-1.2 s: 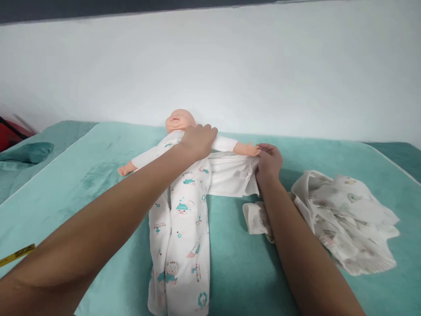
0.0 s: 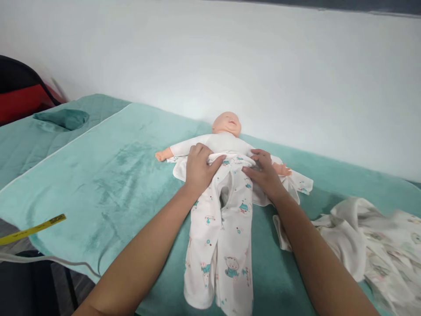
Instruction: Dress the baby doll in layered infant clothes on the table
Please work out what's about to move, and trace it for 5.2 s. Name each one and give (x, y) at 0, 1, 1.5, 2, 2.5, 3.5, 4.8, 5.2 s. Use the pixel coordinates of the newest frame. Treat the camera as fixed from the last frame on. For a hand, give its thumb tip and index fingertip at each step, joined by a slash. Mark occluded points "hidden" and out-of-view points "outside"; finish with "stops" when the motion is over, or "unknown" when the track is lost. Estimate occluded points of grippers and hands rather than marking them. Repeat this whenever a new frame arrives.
white baby pants with teal print: (221, 228) (220, 244) (220, 254) (220, 239) (218, 245) (225, 291) hidden hidden
left hand: (222, 156)/(211, 161) (200, 184)/(201, 180) (207, 212)/(198, 196) (205, 195)/(198, 187) (204, 215)/(191, 212) (200, 302)/(208, 252) (231, 288)/(217, 244) unknown
right hand: (243, 168)/(249, 164) (244, 196)/(256, 200) (242, 218)/(247, 211) (243, 200)/(249, 207) (240, 219)/(248, 227) (244, 300)/(248, 274) unknown

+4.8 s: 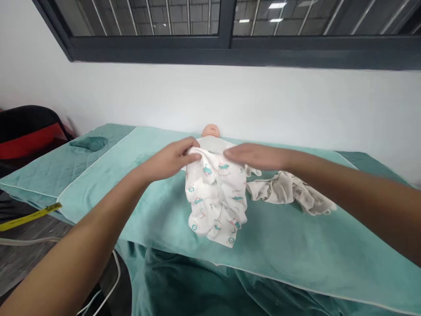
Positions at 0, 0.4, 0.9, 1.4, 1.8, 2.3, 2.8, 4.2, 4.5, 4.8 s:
baby doll: (212, 143) (212, 143) (212, 143) (212, 143) (212, 143) (212, 143) (212, 143) (173, 134) (158, 138) (156, 142)
white baby pants with teal print: (216, 195) (213, 171) (212, 166) (170, 175) (184, 181) (183, 180) hidden (175, 177) stops
left hand: (203, 158)/(201, 159) (184, 122)/(185, 121) (197, 140)/(208, 138) (171, 157)/(172, 156) (164, 155)/(178, 151) (161, 153)/(168, 155) unknown
right hand: (222, 164)/(228, 172) (217, 132)/(234, 132) (189, 89)/(204, 104) (200, 144)/(205, 146) (191, 169)/(186, 166) (202, 165)/(203, 168) (212, 166)/(211, 164) unknown

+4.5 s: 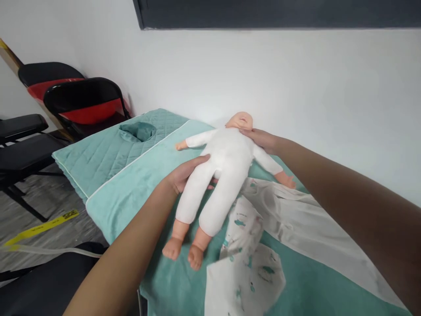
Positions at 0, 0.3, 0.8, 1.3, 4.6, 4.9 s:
baby doll: (227, 161) (216, 159) (229, 180) stops
white baby pants with teal print: (242, 259) (242, 259) (242, 259) outside outside outside
white baby shirt with teal print: (309, 226) (309, 226) (309, 226) (322, 231) hidden hidden
left hand: (212, 156)/(217, 170) (200, 153)/(204, 165) (188, 205)/(191, 185) outside unknown
right hand: (238, 130)/(235, 135) (231, 133)/(231, 138) (305, 191)/(310, 200) (410, 277)/(391, 271) outside outside

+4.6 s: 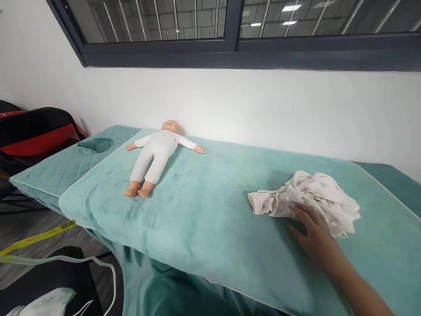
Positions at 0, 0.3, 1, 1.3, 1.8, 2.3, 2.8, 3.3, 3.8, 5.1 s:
cream baby shirt with faint print: (286, 198) (289, 190) (225, 197) (225, 201) (221, 204) (224, 188) (227, 182) (231, 175) (233, 193) (225, 181)
crumpled cream baby garment: (332, 202) (342, 206) (318, 243) (351, 231) (337, 230) stops
right hand: (289, 224)/(287, 209) (300, 197)/(295, 193) (310, 221)/(294, 202) (299, 214)/(287, 200) (224, 192)/(220, 183) (234, 162)/(227, 162) (247, 154)/(238, 152) (297, 169)/(281, 160) (302, 182)/(291, 176) (231, 172)/(237, 161)

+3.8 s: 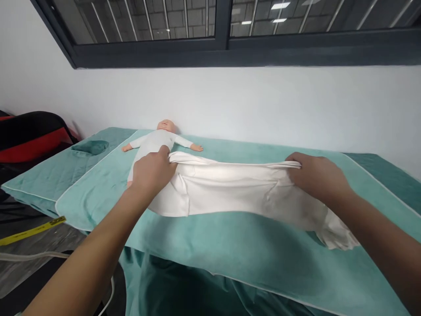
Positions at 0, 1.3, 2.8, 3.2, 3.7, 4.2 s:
cream baby shirt with faint print: (230, 188) (222, 177) stops
left hand: (171, 162)/(167, 159) (208, 165)/(208, 155) (206, 176)/(209, 171) (173, 167)/(177, 162) (176, 156)/(180, 150) (192, 190)/(196, 193)
right hand: (293, 173)/(283, 168) (227, 168)/(233, 158) (215, 184)/(217, 173) (209, 180)/(207, 174) (213, 171)/(208, 166) (211, 180)/(211, 171)

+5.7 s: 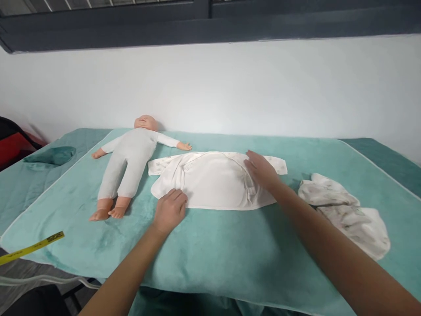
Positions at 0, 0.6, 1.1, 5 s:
baby doll: (135, 148) (135, 148) (135, 148) (200, 166)
left hand: (181, 200)/(185, 206) (180, 200)/(185, 206) (181, 200)/(185, 206) (183, 165)/(183, 152)
right hand: (247, 164)/(245, 158) (284, 166)/(287, 167) (287, 162)/(289, 158) (188, 126)/(192, 125)

